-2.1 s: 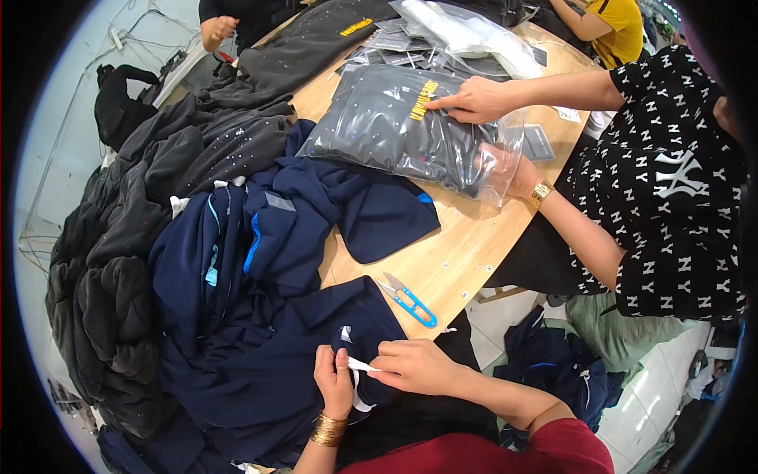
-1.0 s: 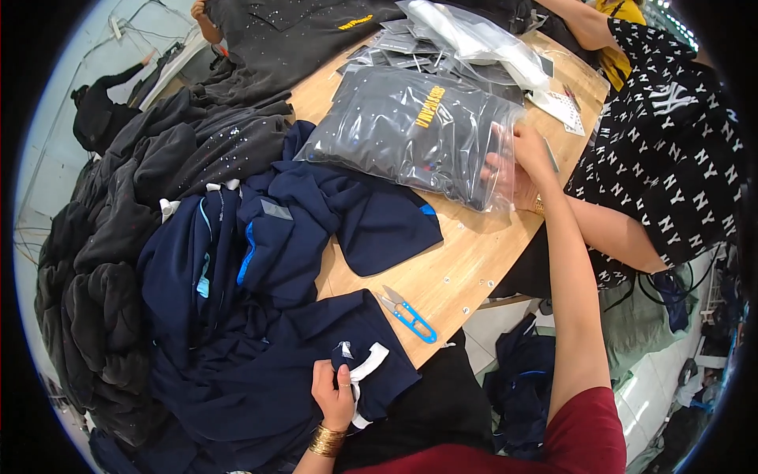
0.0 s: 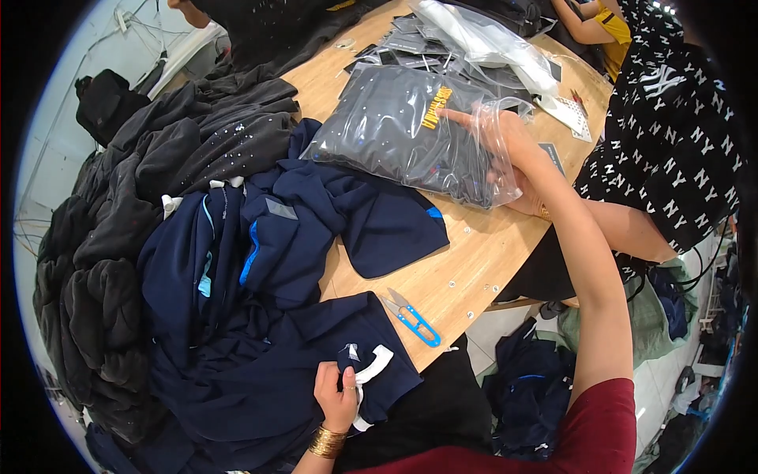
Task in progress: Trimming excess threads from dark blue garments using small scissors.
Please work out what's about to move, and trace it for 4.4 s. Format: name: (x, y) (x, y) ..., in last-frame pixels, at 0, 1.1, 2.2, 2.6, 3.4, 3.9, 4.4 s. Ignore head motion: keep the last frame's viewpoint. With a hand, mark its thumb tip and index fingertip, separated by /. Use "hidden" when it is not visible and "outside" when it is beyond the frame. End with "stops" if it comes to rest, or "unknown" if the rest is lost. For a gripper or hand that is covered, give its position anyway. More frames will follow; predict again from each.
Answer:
navy pants with white drawstring: (296, 370) hidden (235, 403) (236, 405) (218, 424) (225, 431) (227, 424)
right hand: (475, 131)/(449, 110) (449, 125)/(442, 116) (424, 279)/(423, 245) (292, 426)/(304, 417) (303, 411)/(319, 421) (321, 368)/(348, 410) (341, 462)/(366, 451)

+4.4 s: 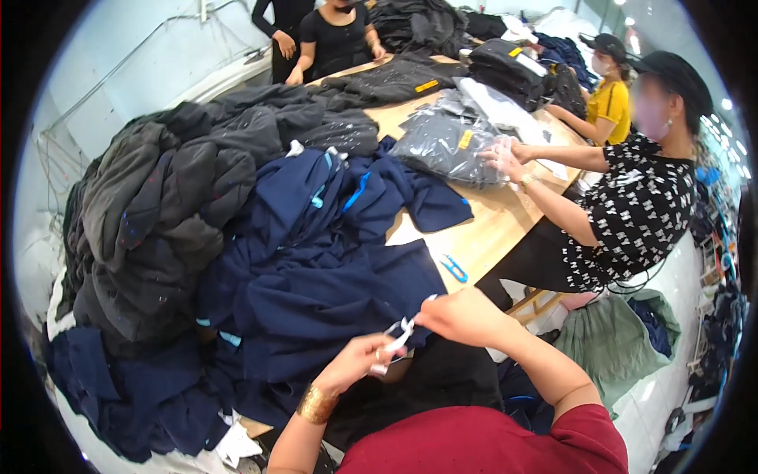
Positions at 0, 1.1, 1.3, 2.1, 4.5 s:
navy pants with white drawstring: (332, 308) (365, 303) (378, 296) (373, 303) (556, 411)
left hand: (391, 353)/(397, 352) (376, 353)/(376, 362) (385, 354)/(379, 357) (389, 336)/(390, 341) (378, 297)/(382, 295)
right hand: (421, 323)/(435, 320) (388, 363)/(385, 358) (392, 356)/(391, 352) (400, 340)/(402, 333) (596, 413)/(598, 409)

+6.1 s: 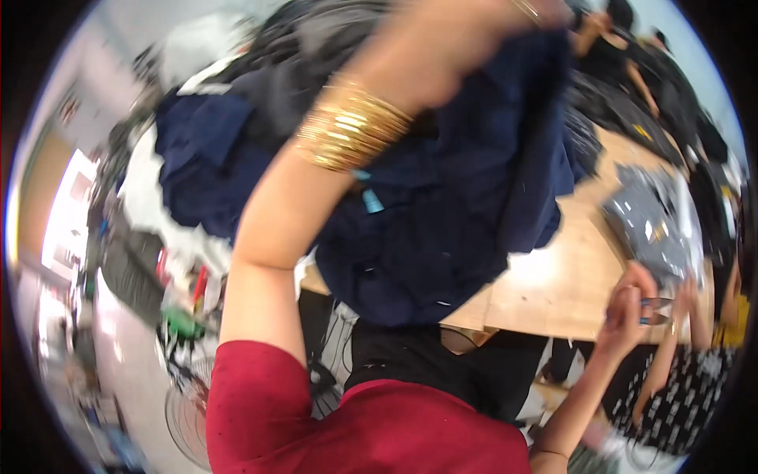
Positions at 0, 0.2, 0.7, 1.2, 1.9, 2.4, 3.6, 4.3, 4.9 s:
navy pants with blue trim: (444, 219) (410, 271) (425, 238) (419, 237) (424, 235) (430, 231) (439, 232) (444, 228) (438, 233)
blue thread snips: (649, 310) (608, 299) (486, 265) (488, 276) (500, 293) (480, 290) (494, 294) (499, 285) (487, 290)
left hand: (460, 45)/(488, 17) (497, 253)/(498, 237) (415, 274)/(413, 281) (435, 270)/(437, 288) (449, 271)/(449, 289) (456, 276)/(443, 293) (459, 265)/(460, 285) (462, 262)/(467, 281) (457, 267)/(464, 284)
right hand: (629, 290)/(631, 265) (519, 231)/(506, 198) (466, 281)/(466, 282) (470, 278)/(474, 264) (474, 301)/(484, 281) (474, 312)/(488, 292) (468, 290)/(472, 281) (484, 304)/(503, 293) (476, 311)/(496, 298)

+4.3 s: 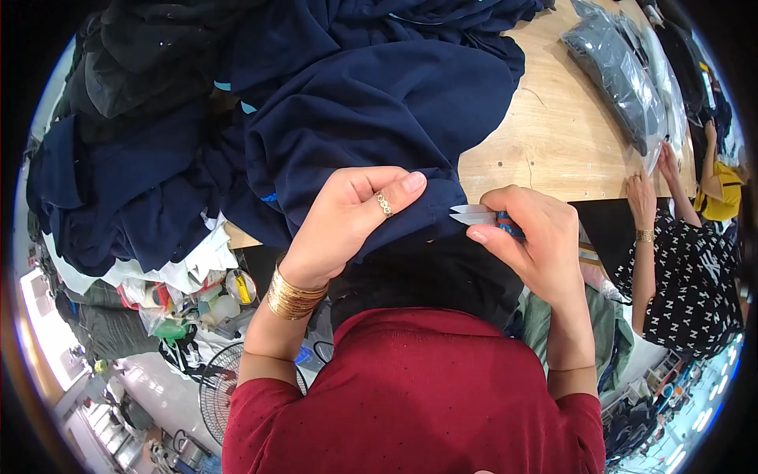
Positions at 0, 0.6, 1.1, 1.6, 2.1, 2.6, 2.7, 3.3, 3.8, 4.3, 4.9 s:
navy pants with blue trim: (373, 124) (365, 134) (357, 143) (356, 140) (354, 138) (352, 139) (353, 138) (352, 139) (351, 138) (353, 136) (314, 158)
blue thread snips: (491, 219) (477, 229) (461, 236) (464, 231) (553, 253) (503, 271) (488, 283) (471, 234) (469, 244) (472, 246) (497, 291)
left hand: (417, 176)/(432, 198) (411, 187)/(428, 201) (412, 197)/(416, 220) (415, 194)/(423, 222) (400, 184)/(413, 208) (399, 193)/(418, 207) (403, 198)/(421, 211) (386, 191)/(407, 210) (381, 190)/(406, 209) (386, 191)/(405, 216) (424, 214)/(433, 212)
right hand: (466, 234)/(492, 209) (456, 244)/(483, 221) (443, 251)/(471, 228) (445, 250)/(472, 223) (485, 245)/(494, 246) (443, 240)/(448, 216) (441, 240)/(443, 222) (439, 242)/(463, 215) (426, 259)/(453, 224) (423, 265)/(453, 220) (446, 284)/(451, 271)

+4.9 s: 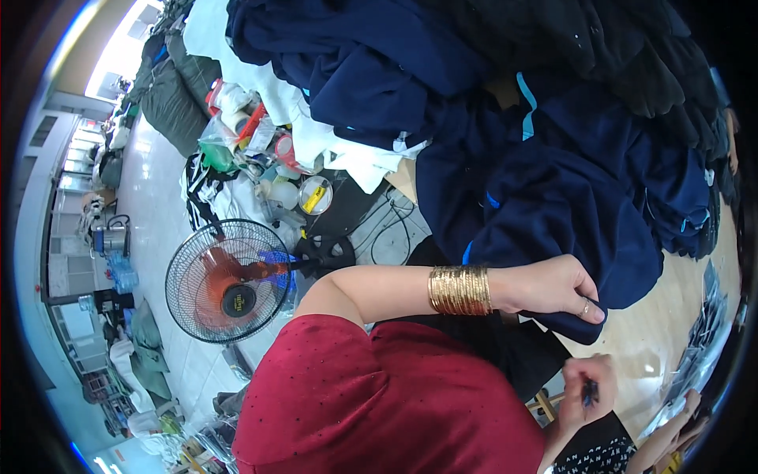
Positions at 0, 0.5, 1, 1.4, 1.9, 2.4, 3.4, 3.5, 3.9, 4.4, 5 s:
navy pants with blue trim: (568, 219) (597, 235) (605, 242) (609, 243) (611, 243) (614, 244) (611, 246) (612, 247) (603, 246) (599, 245) (592, 245)
blue thread snips: (590, 391) (589, 345) (588, 340) (591, 339) (597, 335) (608, 342) (627, 352) (625, 334) (617, 354) (582, 380) (556, 374)
left hand: (601, 320)/(592, 320) (586, 301)/(580, 307) (587, 300)/(579, 309) (593, 301)/(588, 310) (595, 299)/(593, 306) (594, 300)/(592, 305) (592, 306)/(589, 311) (592, 310)/(587, 314) (551, 369)/(562, 361) (580, 273)/(583, 299) (573, 298)/(573, 297)
right hand: (563, 366)/(576, 361) (570, 339)/(594, 336) (572, 338)/(596, 334) (575, 337)/(599, 335) (582, 327)/(603, 329) (596, 333)/(610, 333) (606, 344)/(627, 320) (605, 336)/(611, 299) (598, 323)/(616, 319) (582, 346)/(601, 342) (558, 347)/(575, 335)

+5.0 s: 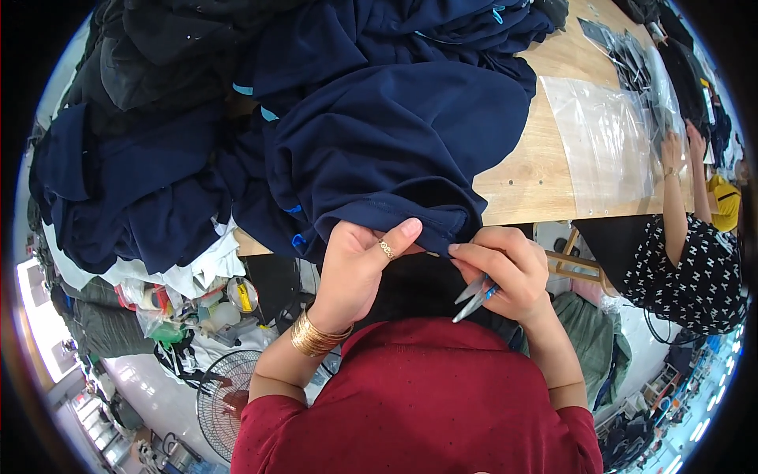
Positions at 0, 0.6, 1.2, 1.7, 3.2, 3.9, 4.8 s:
blue thread snips: (481, 294) (500, 242) (483, 240) (482, 242) (485, 241) (485, 234) (485, 234)
left hand: (414, 222)/(422, 216) (436, 238)/(430, 217) (437, 240)/(431, 220) (437, 242)/(432, 222) (435, 236)/(431, 221) (441, 236)/(440, 224) (441, 237)/(439, 224)
right hand: (462, 265)/(460, 247) (476, 256)/(481, 218) (462, 255)/(486, 228) (460, 254)/(485, 233) (467, 253)/(491, 234) (469, 247)/(494, 226) (469, 244)/(493, 226)

